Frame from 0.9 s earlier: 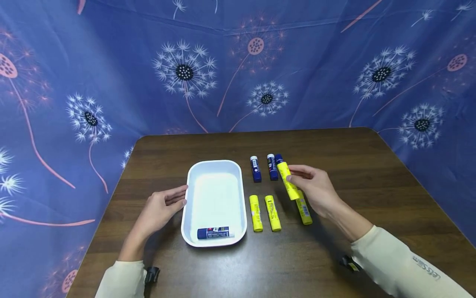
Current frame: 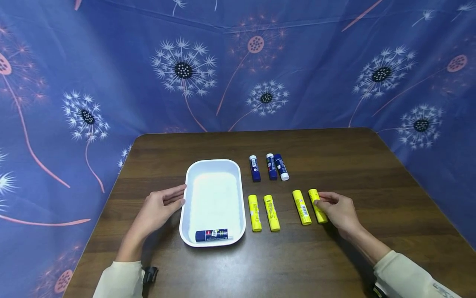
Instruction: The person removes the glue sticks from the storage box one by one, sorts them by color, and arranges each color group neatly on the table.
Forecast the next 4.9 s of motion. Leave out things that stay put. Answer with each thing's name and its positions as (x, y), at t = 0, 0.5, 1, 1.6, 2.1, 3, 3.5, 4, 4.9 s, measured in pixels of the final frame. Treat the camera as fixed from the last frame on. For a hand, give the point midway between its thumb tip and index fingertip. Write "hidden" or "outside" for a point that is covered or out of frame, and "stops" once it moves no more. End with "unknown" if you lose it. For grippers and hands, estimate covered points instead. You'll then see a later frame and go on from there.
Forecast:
blue glue stick: (213, 235) (213, 235) (213, 235) (213, 235) (213, 235) (215, 238) (220, 207) (277, 159) (300, 168)
right hand: (322, 200) (323, 199) (316, 170) (233, 201) (210, 228) (210, 241) (218, 207) (279, 152) (304, 162)

